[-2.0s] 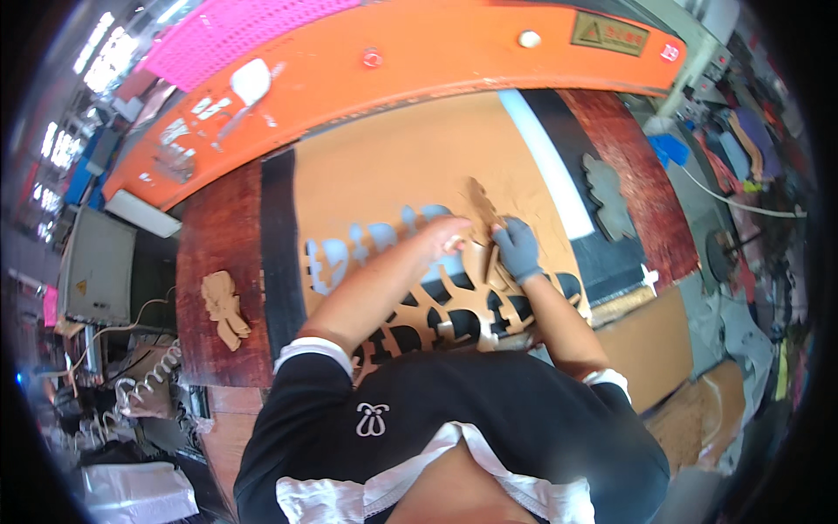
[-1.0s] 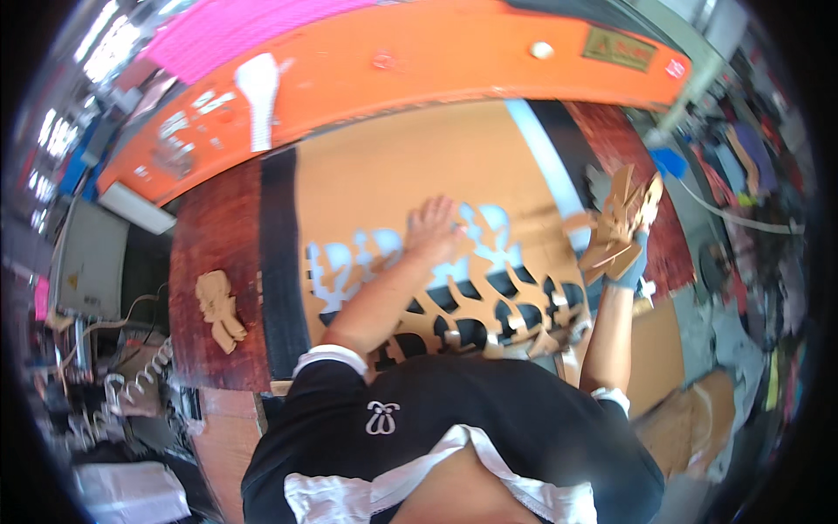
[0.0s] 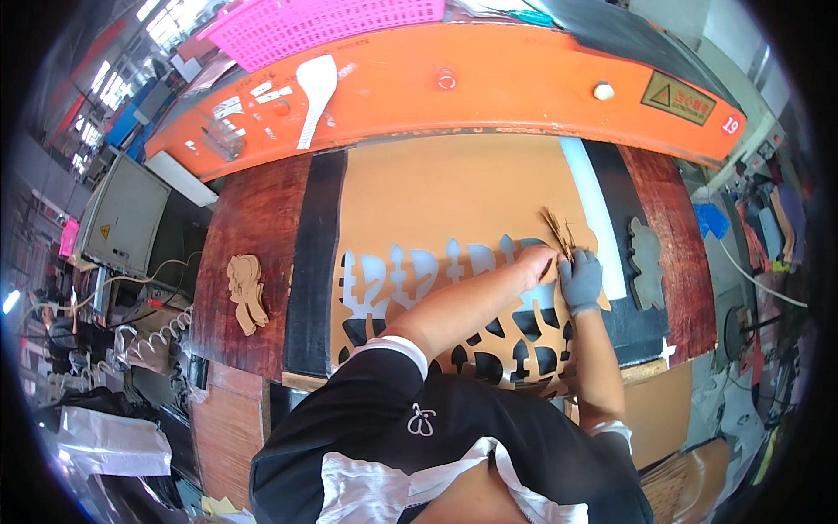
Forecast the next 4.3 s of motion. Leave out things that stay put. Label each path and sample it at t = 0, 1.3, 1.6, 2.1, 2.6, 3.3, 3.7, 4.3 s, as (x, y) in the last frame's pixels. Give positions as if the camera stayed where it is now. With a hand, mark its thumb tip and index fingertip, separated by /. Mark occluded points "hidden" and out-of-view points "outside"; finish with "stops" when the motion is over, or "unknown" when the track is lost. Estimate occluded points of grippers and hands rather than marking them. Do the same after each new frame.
bunch of tan leather cut-outs: (566, 242) (570, 250) (573, 258) (697, 293) (561, 235) (425, 298) (426, 287) (294, 285)
left hand: (556, 251)/(559, 254) (550, 251)/(550, 249) (526, 257)/(525, 231) (521, 255)/(522, 229) (578, 278)/(574, 256) (428, 298)/(443, 284) (428, 311)/(434, 293) (297, 284)/(301, 277)
right hand: (561, 259)/(573, 253) (557, 262)/(565, 262) (578, 254)/(581, 254) (724, 294)/(715, 275) (561, 257)/(551, 250) (450, 297)/(443, 287) (437, 304)/(431, 292) (499, 272)/(510, 252)

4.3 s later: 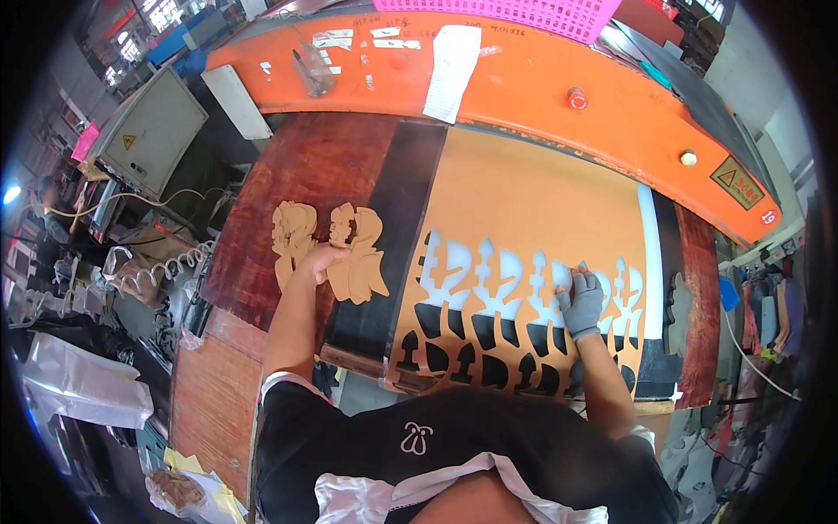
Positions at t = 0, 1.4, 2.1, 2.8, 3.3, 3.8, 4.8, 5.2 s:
bunch of tan leather cut-outs: (355, 253) (297, 248) stops
tan leather sheet with cut-out holes: (530, 262) (530, 262) (530, 262) (530, 262) (535, 257) (532, 258) (539, 279) (546, 279)
left hand: (348, 252)/(352, 245) (289, 242)/(273, 233) (165, 437)/(169, 453) (212, 312)/(204, 302) (500, 302)/(505, 269) (481, 307)/(487, 274) (407, 350)/(401, 333) (457, 311)/(462, 286)
right hand: (561, 290)/(575, 275) (572, 288)/(582, 272) (572, 284)/(579, 273) (570, 285)/(580, 270) (619, 306)/(632, 293) (631, 306)/(641, 297) (630, 316)/(643, 306) (626, 295)/(637, 289)

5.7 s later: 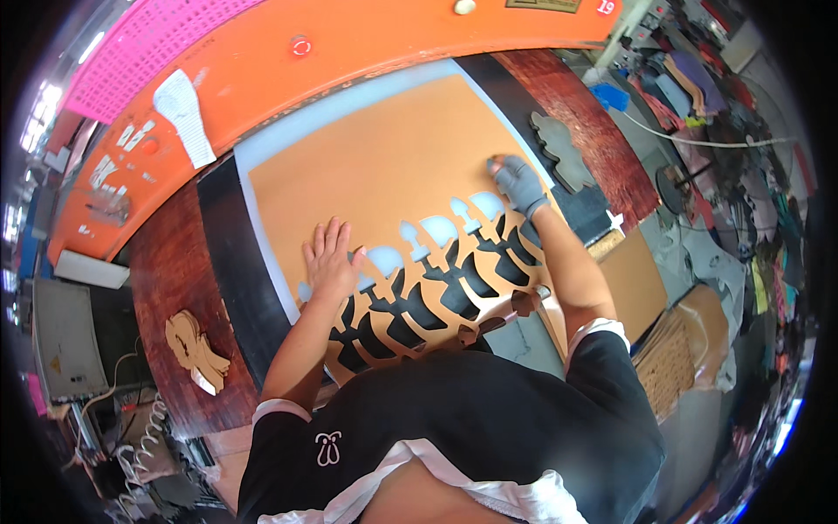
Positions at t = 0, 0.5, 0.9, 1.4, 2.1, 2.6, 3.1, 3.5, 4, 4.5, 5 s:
tan leather sheet with cut-out holes: (399, 225) (407, 226) (407, 226) (407, 226) (407, 226) (407, 226) (407, 226) (407, 226) (411, 248) (400, 256) (419, 263)
grey metal cutting die: (560, 151) (553, 142) (560, 125) (302, 203) (297, 225) (303, 222) stops
red-brown sliding press table with cutting mats: (390, 210) (390, 210) (390, 210) (390, 210) (390, 210) (390, 210) (390, 210) (390, 210) (390, 226) (387, 234) (399, 237)
left hand: (361, 252)/(345, 226) (358, 255)/(342, 228) (316, 322)/(301, 303) (323, 308)/(308, 290) (300, 277)/(283, 261) (276, 195)/(266, 183) (276, 210)/(266, 196) (319, 370)/(308, 356) (312, 356)/(310, 367) (286, 346)/(286, 356) (269, 342)/(265, 351)
right hand: (495, 169)/(497, 164) (547, 159)/(562, 136) (548, 139)/(561, 126) (303, 215)/(317, 170) (350, 252)/(346, 228) (348, 254)/(346, 238) (350, 256)/(345, 237) (490, 238)/(500, 211) (532, 233)/(540, 225) (544, 173)/(536, 170) (523, 205)/(526, 207)

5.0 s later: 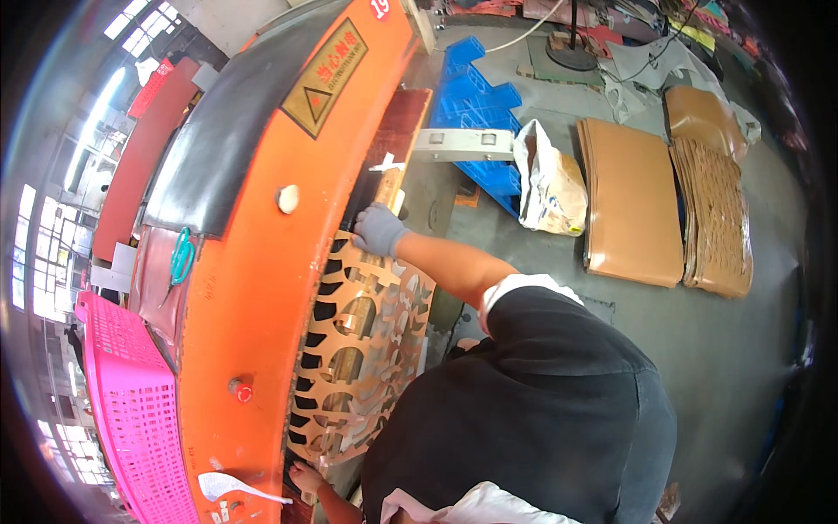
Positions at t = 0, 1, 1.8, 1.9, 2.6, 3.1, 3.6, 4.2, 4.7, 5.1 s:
tan leather sheet with cut-out holes: (338, 343) (289, 326) (265, 336) (265, 336) (265, 336) (265, 336) (287, 335) (333, 336) (328, 350) (328, 349)
grey metal cutting die: (240, 370) (240, 370) (219, 333) (219, 327) (233, 328) (227, 333) stops
red-brown sliding press table with cutting mats: (318, 334) (262, 351) (233, 358) (233, 358) (233, 358) (233, 358) (261, 348) (321, 334) (311, 348) (313, 358)
left hand: (294, 461)/(300, 468) (303, 458)/(305, 468) (255, 387)/(248, 379) (255, 387)/(248, 379) (271, 372)/(265, 362) (267, 394)/(257, 384) (306, 457)/(307, 462) (296, 450)/(303, 461) (288, 450)/(299, 460) (310, 459)/(320, 470)
right hand: (355, 239)/(366, 235) (414, 184)/(428, 182) (234, 342)/(241, 334) (234, 333)/(241, 327) (272, 352)/(257, 319) (281, 287)/(287, 260) (402, 229)/(402, 212) (321, 188)/(330, 190) (376, 218)/(385, 214) (399, 214)/(414, 211)

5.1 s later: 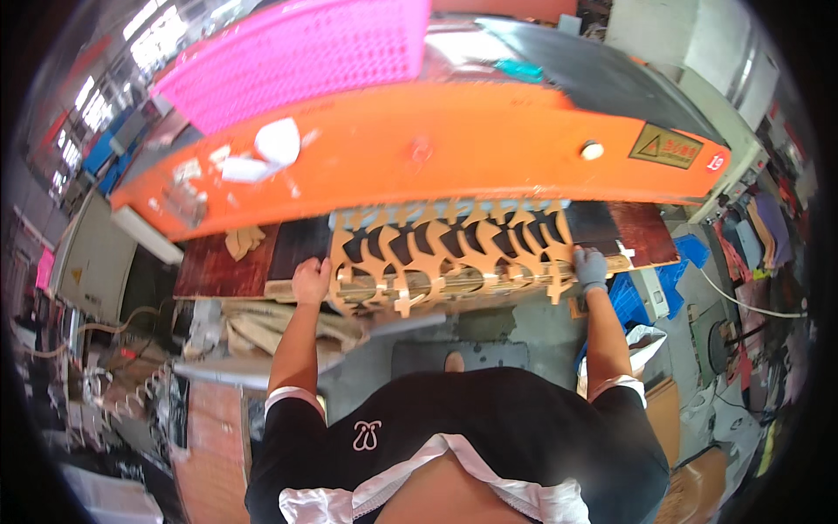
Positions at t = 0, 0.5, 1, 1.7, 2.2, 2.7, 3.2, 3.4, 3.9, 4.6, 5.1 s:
tan leather sheet with cut-out holes: (452, 238) (455, 325) (449, 358) (446, 356) (446, 356) (446, 356) (446, 356) (446, 356) (446, 356) (459, 385) (460, 410)
grey metal cutting die: (413, 143) (413, 143) (413, 143) (411, 287) (453, 289) (450, 298) (452, 300) (453, 302) (444, 312) stops
red-brown sliding press table with cutting mats: (439, 229) (435, 322) (435, 349) (435, 349) (435, 349) (435, 349) (435, 349) (435, 349) (435, 349) (454, 373) (465, 388)
left hand: (327, 263)/(317, 276) (328, 402)/(321, 411) (376, 352)/(372, 328) (382, 343)/(376, 319) (383, 343)/(376, 321) (405, 305)/(402, 282) (425, 256)/(425, 235) (427, 259)/(429, 238) (384, 306)/(379, 280) (321, 437)/(320, 436) (314, 418)/(310, 423)
right hand: (577, 248)/(579, 258) (608, 360)/(610, 356) (532, 339)/(556, 317) (398, 345)/(424, 315) (449, 334)/(472, 310) (469, 352)/(479, 333) (473, 352)/(476, 344) (473, 353)/(475, 345) (493, 357)/(503, 341) (595, 404)/(603, 396) (588, 388)/(587, 385)

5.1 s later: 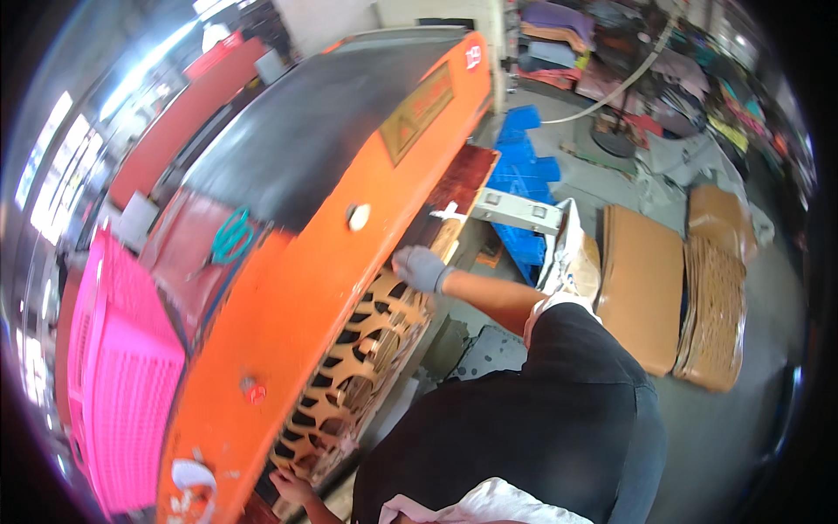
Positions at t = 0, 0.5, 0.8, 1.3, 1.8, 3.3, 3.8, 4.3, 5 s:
tan leather sheet with cut-out holes: (347, 373) (349, 379) (337, 370) (321, 356) (303, 345) stops
grey metal cutting die: (261, 319) (261, 319) (261, 319) (261, 319) (256, 316) (279, 283) stops
red-brown sliding press table with cutting mats: (334, 356) (331, 366) (323, 363) (311, 360) (292, 350) stops
left hand: (278, 466)/(285, 475) (279, 464)/(279, 468) (279, 464)/(284, 474) (287, 473)/(290, 482) (260, 400)/(245, 390) (317, 346)/(308, 329) (317, 344)/(307, 327) (315, 343)/(307, 329) (302, 345)/(297, 335)
right hand: (394, 265)/(398, 265) (407, 277)/(416, 275) (413, 261)/(424, 263) (432, 257)/(439, 256) (281, 348)/(280, 317) (303, 313)/(301, 283) (298, 311)/(300, 280) (308, 301)/(315, 277) (430, 264)/(433, 263)

